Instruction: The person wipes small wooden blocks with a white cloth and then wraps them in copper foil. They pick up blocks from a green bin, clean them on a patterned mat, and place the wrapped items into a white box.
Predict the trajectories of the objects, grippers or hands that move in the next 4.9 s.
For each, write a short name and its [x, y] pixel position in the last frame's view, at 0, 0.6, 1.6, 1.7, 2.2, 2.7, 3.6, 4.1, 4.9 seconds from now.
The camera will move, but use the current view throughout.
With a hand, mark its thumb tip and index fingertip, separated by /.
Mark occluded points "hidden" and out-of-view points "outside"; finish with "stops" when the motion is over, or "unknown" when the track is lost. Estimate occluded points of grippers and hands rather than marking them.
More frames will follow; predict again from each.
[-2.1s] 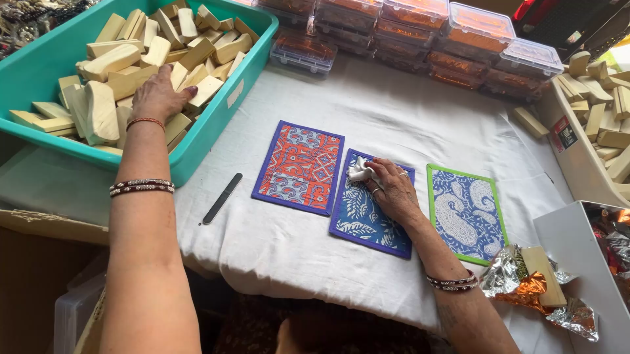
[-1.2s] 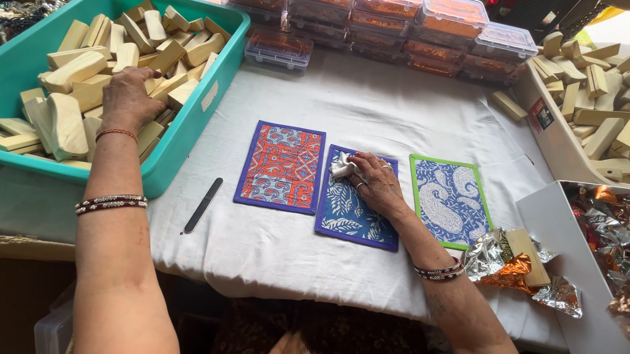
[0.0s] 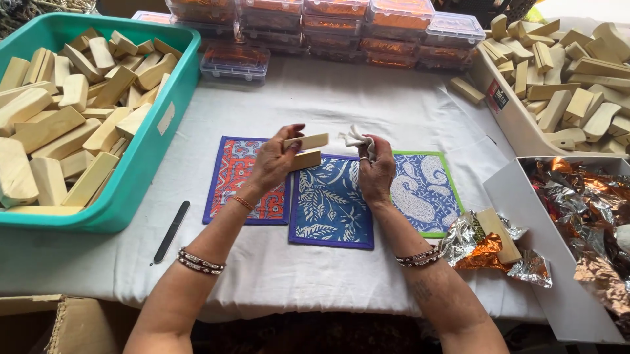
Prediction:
white cloth: [356, 141] [338, 149] [321, 146] [303, 157] [333, 137] [359, 138] [319, 145] [337, 140] [349, 136]
small wooden block: [304, 160] [332, 173] [330, 169] [330, 169] [332, 171] [340, 166] [327, 170] [333, 166] [337, 163]
small wooden block: [307, 143] [292, 155] [286, 154] stops
left hand: [302, 145]/[306, 131] [329, 180]/[319, 139] [325, 179]/[320, 164] [320, 177]/[318, 164] [328, 180]/[316, 143] [335, 180]/[328, 161] [324, 174]/[318, 162] [329, 179]/[320, 163] [327, 171]/[321, 162]
right hand: [361, 146]/[365, 138] [346, 152]/[350, 154] [335, 154]/[331, 140] [318, 168]/[312, 150] [343, 148]/[345, 131] [369, 144]/[370, 147] [332, 155]/[332, 141] [349, 147]/[352, 146] [358, 144]/[362, 144]

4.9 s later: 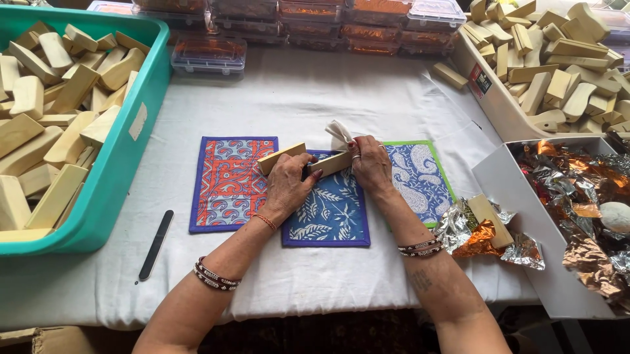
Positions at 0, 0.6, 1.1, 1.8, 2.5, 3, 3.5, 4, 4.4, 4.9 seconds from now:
white cloth: [340, 135] [331, 136] [312, 149] [324, 145] [326, 139] [292, 162] [339, 128] [338, 136] [320, 151] [340, 134]
small wooden block: [331, 164] [328, 164] [322, 169] [327, 169] [324, 164] [326, 163] [328, 163] [326, 161] [261, 127] [262, 135]
left hand: [321, 173]/[314, 164] [320, 175]/[314, 157] [325, 182]/[313, 167] [322, 173]/[314, 172] [323, 174]/[312, 161] [318, 177]/[315, 168] [320, 172]/[313, 162] [317, 172]/[308, 157] [258, 139]/[244, 131] [286, 171]/[274, 155]
right hand: [350, 142]/[354, 142] [343, 147]/[345, 145] [328, 155]/[329, 151] [339, 148]/[341, 148] [339, 146]/[342, 141] [310, 166]/[305, 152] [349, 137]/[352, 131] [350, 145]/[354, 143] [332, 160]/[333, 147] [352, 144]/[352, 139]

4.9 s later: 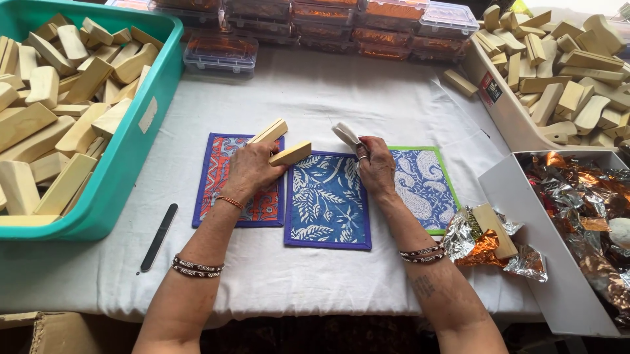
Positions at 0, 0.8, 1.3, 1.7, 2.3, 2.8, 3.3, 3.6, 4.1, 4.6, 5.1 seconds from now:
white cloth: [346, 136] [344, 142] [320, 148] [354, 132] [309, 152] [327, 141] [340, 140] [334, 135] [335, 141] [303, 155] [318, 144]
small wooden block: [291, 154] [330, 166] [321, 171] [325, 165] [314, 172] [323, 163] [327, 165] [324, 167] [327, 167] [322, 168] [318, 169]
left hand: [290, 171]/[279, 154] [323, 185]/[315, 161] [318, 177]/[312, 168] [320, 172]/[311, 153] [319, 183]/[313, 168] [321, 175]/[317, 161] [325, 181]/[320, 160] [326, 176]/[317, 164] [325, 180]/[317, 158] [318, 178]/[310, 174] [320, 180]/[312, 171]
right hand: [358, 147]/[358, 141] [355, 148]/[358, 147] [335, 160]/[336, 152] [363, 139]/[364, 138] [325, 164]/[328, 156] [338, 151]/[339, 146] [348, 147]/[352, 144] [344, 147]/[344, 147] [347, 150]/[350, 145] [318, 166]/[321, 160] [329, 156]/[333, 148]

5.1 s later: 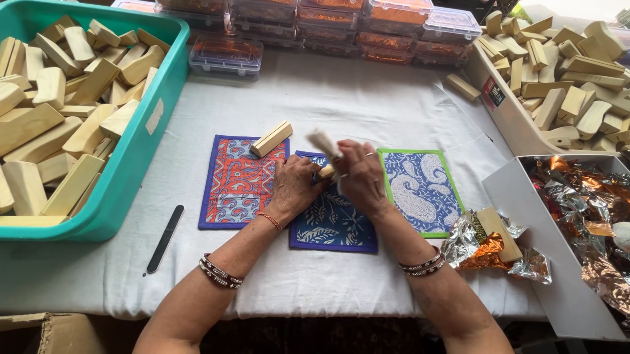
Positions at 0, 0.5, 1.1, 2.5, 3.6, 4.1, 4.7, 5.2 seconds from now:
white cloth: [325, 147] [355, 132] [342, 141] [387, 128] [333, 150] [332, 155] [384, 130] [335, 156]
small wooden block: [326, 171] [337, 166] [335, 170] [356, 172] [325, 142] [318, 146] [340, 169] [330, 176]
left hand: [327, 182]/[318, 173] [329, 171]/[322, 161] [328, 173]/[319, 162] [349, 190]/[348, 175] [327, 163]/[327, 154] [333, 171]/[318, 150] [337, 180]/[330, 170] [329, 186]/[320, 177]
right hand: [336, 158]/[340, 151] [363, 143]/[365, 138] [356, 151]/[358, 147] [389, 133]/[379, 127] [328, 161]/[331, 146] [338, 169]/[331, 148] [382, 138]/[381, 143] [346, 162]/[346, 157]

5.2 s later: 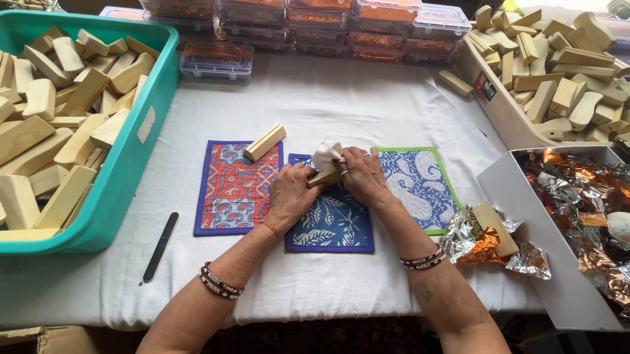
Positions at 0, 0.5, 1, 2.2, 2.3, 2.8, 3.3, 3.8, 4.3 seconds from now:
white cloth: [328, 155] [306, 175] [353, 147] [307, 159] [313, 157] [358, 141] [360, 141] [314, 156] [359, 133]
small wooden block: [265, 142] [265, 142] [265, 142] [265, 142] [265, 142] [265, 142] [269, 139] [298, 152] [330, 166]
small wooden block: [324, 176] [327, 162] [331, 146] [346, 163] [341, 163] [317, 165] [315, 166] [322, 171] [330, 176]
left hand: [323, 186]/[314, 177] [325, 175]/[328, 175] [318, 160]/[323, 156] [316, 178]/[308, 150] [318, 176]/[308, 145] [304, 161]/[291, 142] [265, 150]/[252, 143] [307, 173]/[305, 163] [313, 183]/[313, 168]
right hand: [339, 161]/[339, 156] [316, 178]/[317, 166] [374, 138]/[351, 143] [318, 167]/[317, 152] [317, 169]/[318, 157] [362, 142]/[366, 148] [365, 142]/[367, 151] [325, 172]/[324, 151] [357, 143]/[358, 142]

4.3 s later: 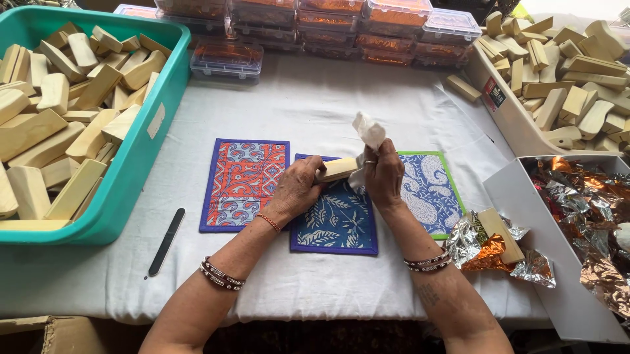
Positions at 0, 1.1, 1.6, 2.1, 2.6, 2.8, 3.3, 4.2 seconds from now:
white cloth: [368, 135] [310, 160] [351, 137] [378, 127] [410, 152] stops
left hand: [320, 183]/[321, 169] [319, 188]/[321, 170] [326, 189]/[322, 163] [326, 182]/[318, 158] [321, 184]/[318, 157] [320, 185]/[316, 152] [327, 181]/[322, 152] [326, 184]/[322, 156]
right hand: [365, 146]/[366, 145] [324, 170]/[326, 154] [355, 150]/[357, 148] [381, 142]/[386, 144] [326, 190]/[330, 155] [331, 188]/[328, 154] [333, 188]/[331, 151] [423, 167]/[441, 133]

